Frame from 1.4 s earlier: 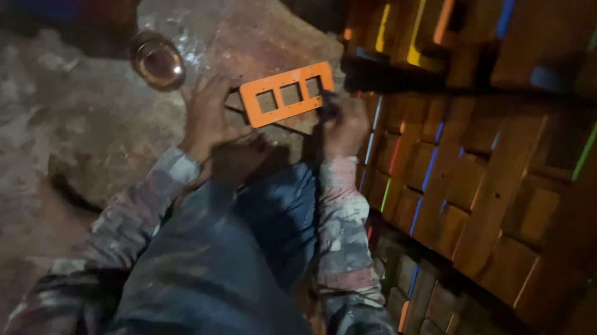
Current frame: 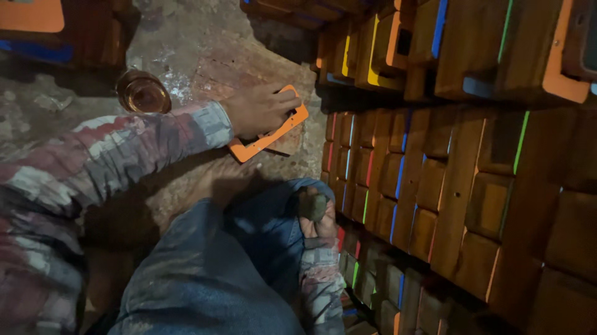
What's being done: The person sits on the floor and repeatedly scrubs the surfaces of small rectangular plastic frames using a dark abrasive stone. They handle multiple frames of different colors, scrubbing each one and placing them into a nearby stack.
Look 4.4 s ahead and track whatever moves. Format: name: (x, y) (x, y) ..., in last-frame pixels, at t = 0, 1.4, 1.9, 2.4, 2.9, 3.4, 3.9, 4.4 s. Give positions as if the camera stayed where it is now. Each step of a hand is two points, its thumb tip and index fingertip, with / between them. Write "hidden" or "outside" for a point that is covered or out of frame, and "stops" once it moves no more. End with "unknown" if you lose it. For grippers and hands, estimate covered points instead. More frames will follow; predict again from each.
dark abrasive stone: (312, 205) (311, 202) (315, 202) (319, 199) (319, 201) (324, 202) (312, 184) (255, 143)
orange three-hole frame: hidden hidden hidden hidden hidden (266, 103) (258, 125) (256, 131)
left hand: (264, 128)/(270, 118) (256, 176)/(258, 164) (259, 171)/(260, 159) (258, 168)/(260, 156) (259, 167)/(257, 155) (263, 111)/(245, 32) (231, 157)/(222, 99) (224, 159)/(218, 118)
right hand: (316, 204)/(318, 196) (313, 200)/(310, 185) (318, 201)/(315, 186) (323, 200)/(321, 184) (322, 202)/(323, 184) (328, 199)/(326, 185) (314, 187)/(317, 176) (280, 149)/(269, 136)

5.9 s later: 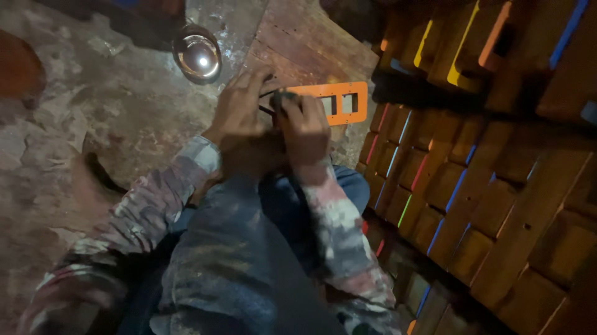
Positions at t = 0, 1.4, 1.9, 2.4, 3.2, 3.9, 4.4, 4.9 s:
dark abrasive stone: (285, 100) (350, 112) (331, 120) (295, 101) (346, 194) (344, 191) (343, 190) (348, 193)
orange three-hole frame: (322, 104) (320, 105) (319, 106) (319, 105) (317, 103) (331, 85) hidden hidden
left hand: (271, 117)/(270, 66) (275, 130)/(270, 79) (274, 131)/(270, 78) (276, 133)/(269, 79) (298, 107)/(330, 89) (312, 80)/(323, 77) (283, 149)/(288, 137) unknown
right hand: (285, 113)/(287, 102) (359, 130)/(354, 113) (347, 136)/(343, 119) (306, 106)/(301, 95) (358, 192)/(354, 181) (354, 189)/(346, 176) (349, 192)/(346, 182) (348, 194)/(352, 189)

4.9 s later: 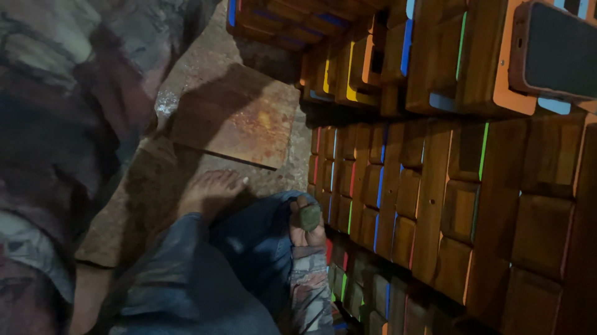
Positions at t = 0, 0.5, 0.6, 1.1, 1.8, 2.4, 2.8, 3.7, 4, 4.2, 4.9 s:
dark abrasive stone: (309, 217) (306, 217) (307, 217) (307, 217) (311, 216) (318, 216) (315, 218) (300, 135) (262, 149) (264, 146) (237, 154)
orange three-hole frame: (17, 22) (17, 22) (17, 22) (17, 22) (17, 22) (48, 42) (63, 53) (266, 132) stops
right hand: (310, 217)/(312, 212) (308, 214)/(308, 208) (309, 212)/(308, 206) (312, 214)/(309, 211) (315, 213)/(314, 207) (320, 214)/(318, 206) (317, 215)/(317, 211) (313, 147)/(308, 133) (263, 158)/(264, 145) (267, 156)/(266, 143) (244, 160)/(241, 154)

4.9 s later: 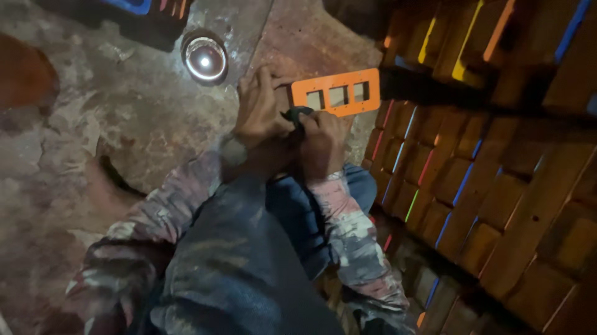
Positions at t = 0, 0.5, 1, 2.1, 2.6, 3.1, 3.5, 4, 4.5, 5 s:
dark abrasive stone: (298, 115) (362, 76) (373, 75) (375, 106) (373, 98) (359, 103) (341, 189) (337, 180) (333, 174) (332, 172)
orange three-hole frame: (336, 94) (333, 96) (333, 95) (331, 94) (331, 94) (332, 96) (333, 96) (328, 99) (351, 69) hidden
left hand: (293, 121)/(276, 73) (300, 123)/(277, 75) (301, 120)/(273, 73) (295, 122)/(273, 71) (295, 124)/(271, 65) (297, 121)/(276, 73) (302, 109)/(330, 66) (343, 88)/(357, 73) (339, 70)/(349, 58) (290, 155)/(295, 139)
right hand: (305, 123)/(303, 117) (353, 85)/(353, 62) (371, 76)/(378, 67) (378, 118)/(380, 100) (380, 113)/(382, 93) (368, 114)/(367, 103) (349, 202)/(350, 184) (340, 175)/(340, 164) (340, 170)/(344, 160) (332, 172)/(339, 156)

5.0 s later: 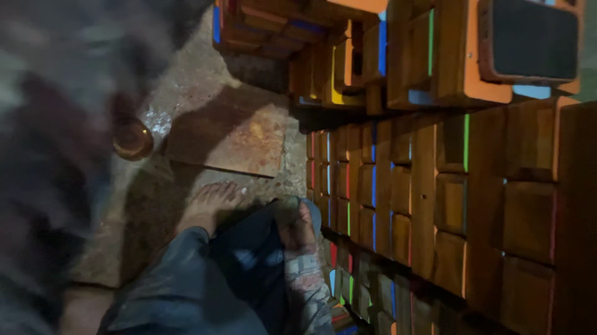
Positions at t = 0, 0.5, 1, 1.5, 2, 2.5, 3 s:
dark abrasive stone: (288, 210) (291, 211) (298, 210) (306, 206) (306, 206) (305, 210) (291, 214)
small orange frame: hidden hidden hidden hidden hidden (114, 51) (247, 148)
left hand: (244, 205)/(244, 189) (250, 192)/(248, 182) (247, 191)/(245, 181) (250, 195)/(250, 182) (255, 206)/(254, 183) (249, 204)/(247, 172) (235, 169)/(233, 130)
right hand: (288, 210)/(290, 194) (293, 208)/(291, 196) (298, 209)/(297, 207) (305, 207)/(306, 196) (303, 207)/(304, 197) (307, 213)/(308, 201) (293, 214)/(292, 202)

